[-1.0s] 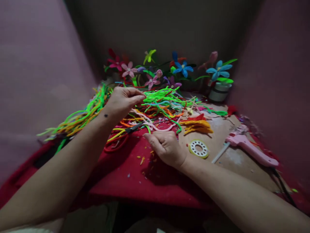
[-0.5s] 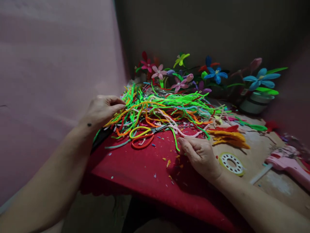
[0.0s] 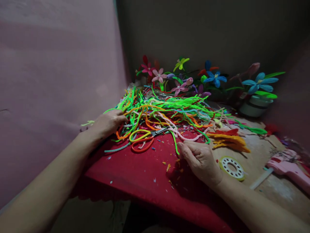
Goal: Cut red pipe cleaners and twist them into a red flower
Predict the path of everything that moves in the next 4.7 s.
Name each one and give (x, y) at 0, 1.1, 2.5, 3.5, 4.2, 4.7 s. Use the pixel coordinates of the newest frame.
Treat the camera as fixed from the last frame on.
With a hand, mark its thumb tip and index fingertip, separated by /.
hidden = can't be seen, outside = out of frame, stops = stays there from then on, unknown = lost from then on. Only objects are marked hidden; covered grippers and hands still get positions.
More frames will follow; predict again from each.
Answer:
red pipe cleaner: hidden hidden (170, 102) (166, 106) (168, 107) (173, 103)
left hand: (124, 122)/(127, 124) (138, 122)/(141, 124) (184, 106)/(186, 112) (182, 123)/(178, 131) (187, 131)/(183, 137) (189, 127)/(183, 131)
right hand: (180, 144)/(185, 161) (147, 129)/(150, 138) (199, 132)/(192, 133) (188, 136)/(189, 137) (186, 139)/(192, 144) (187, 140)/(187, 144)

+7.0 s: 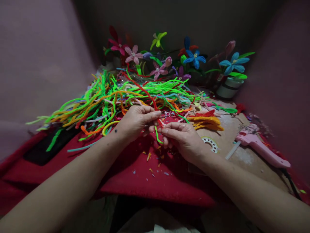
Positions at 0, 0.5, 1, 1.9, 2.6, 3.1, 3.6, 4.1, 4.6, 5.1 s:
red pipe cleaner: (144, 91) (150, 95) (148, 94) (145, 102) (145, 101) (145, 98) (146, 102) (146, 100) (145, 97) (143, 92)
scissors with red and yellow handles: hidden (131, 126) (131, 127) (141, 132) (143, 130) (144, 132) (145, 122) (146, 108) (147, 108) (143, 106)
left hand: (163, 112)/(158, 120) (124, 128)/(122, 129) (120, 130)/(129, 126) (132, 135)/(138, 128) (132, 135)/(137, 133) (135, 136)/(136, 137) unknown
right hand: (161, 130)/(161, 135) (167, 128)/(166, 126) (167, 126)/(169, 127) (168, 128)/(170, 130) (168, 127)/(172, 130) (169, 127)/(175, 131) (166, 131)/(168, 133) (161, 132)/(164, 137) (163, 134)/(164, 133) (162, 130)/(167, 137)

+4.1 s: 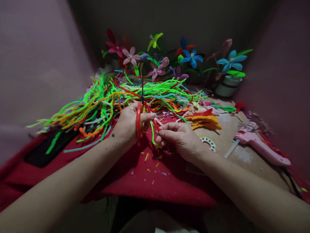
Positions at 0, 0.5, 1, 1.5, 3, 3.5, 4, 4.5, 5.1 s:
red pipe cleaner: (141, 100) (141, 98) (138, 93) (143, 99) (151, 94) (148, 96) stops
scissors with red and yellow handles: (141, 109) (142, 108) (139, 107) (138, 105) (149, 122) stops
left hand: (158, 115)/(152, 110) (159, 114)/(152, 111) (155, 112)/(150, 107) (155, 112)/(148, 111) (145, 129)/(154, 120) (141, 127)/(150, 118) (139, 127)/(148, 118) (138, 126)/(148, 119) (141, 128)/(153, 119)
right hand: (157, 132)/(160, 137) (160, 134)/(160, 133) (158, 130)/(164, 137) (159, 130)/(165, 132) (170, 120)/(172, 120) (172, 117)/(172, 116) (172, 116)/(172, 115) (172, 116)/(172, 116) (170, 118)/(171, 118)

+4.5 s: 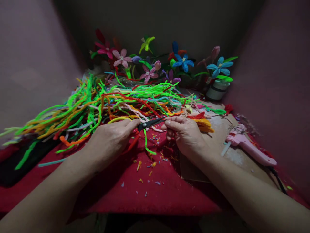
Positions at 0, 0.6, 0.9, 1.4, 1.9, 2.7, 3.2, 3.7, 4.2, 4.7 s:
red pipe cleaner: (139, 100) (138, 101) (138, 102) (137, 102) (137, 104) (135, 106) (134, 107) (134, 107) (135, 109) (138, 118)
scissors with red and yellow handles: (140, 127) (143, 129) (143, 129) (144, 131) (145, 132) (144, 131) (144, 132) (145, 133) (130, 115) (127, 111)
left hand: (130, 132)/(140, 124) (133, 134)/(145, 124) (133, 135)/(145, 127) (137, 137)/(146, 132) (139, 140)/(146, 133) (139, 139)/(149, 125) (140, 139)/(150, 128) (140, 140)/(149, 129) (142, 128)/(139, 116) (147, 122)/(141, 111)
right hand: (165, 122)/(166, 121) (164, 123)/(165, 123) (163, 124)/(165, 124) (163, 126)/(166, 127) (163, 129)/(166, 129) (162, 129)/(160, 127) (161, 131)/(161, 129) (162, 132)/(163, 129) (159, 132)/(159, 128) (150, 141)/(155, 145)

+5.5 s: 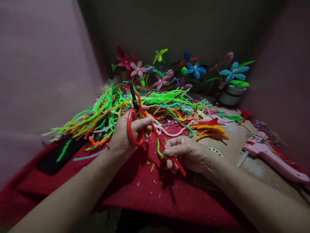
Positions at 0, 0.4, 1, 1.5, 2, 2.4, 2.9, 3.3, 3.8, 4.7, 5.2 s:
red pipe cleaner: (153, 126) (155, 126) (171, 127) (177, 120) (177, 120) (176, 120) (171, 129) (165, 136) (165, 140) stops
scissors with red and yellow handles: (136, 112) (134, 112) (153, 124) (158, 131) (158, 132) (159, 132) (145, 119) (148, 120) (150, 120) (154, 123) (156, 122)
left hand: (154, 118)/(150, 109) (152, 119)/(148, 110) (156, 135)/(159, 123) (150, 136)/(157, 127) (149, 136)/(156, 127) (152, 138)/(159, 128) (158, 129)/(156, 121) (166, 129)/(160, 118) (167, 131)/(162, 119) (167, 134)/(161, 130) (168, 132)/(163, 128)
right hand: (164, 153)/(169, 156) (165, 150)/(167, 154) (172, 130)/(172, 130) (178, 129)/(176, 125) (176, 131)/(177, 132) (176, 132)/(177, 132) (176, 135)/(172, 129) (165, 142)/(162, 144) (165, 145)/(164, 146) (165, 140)/(164, 142) (166, 140)/(168, 144)

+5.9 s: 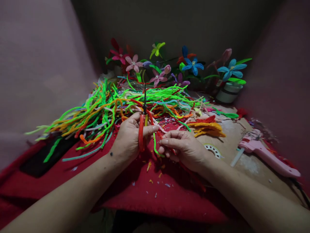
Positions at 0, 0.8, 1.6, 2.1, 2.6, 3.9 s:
red pipe cleaner: (163, 140) (161, 139) (169, 149) (174, 155) (187, 164) (162, 129)
scissors with red and yellow handles: (144, 118) (133, 112) (136, 114) (133, 112) (127, 112) (139, 119)
left hand: (162, 127)/(154, 120) (151, 118)/(145, 109) (153, 121)/(147, 112) (150, 118)/(145, 110) (136, 117)/(132, 112) (160, 126)/(160, 127)
right hand: (160, 142)/(165, 146) (162, 143)/(166, 146) (162, 142)/(166, 145) (162, 141)/(167, 145) (172, 131)/(175, 133) (169, 130)/(166, 128)

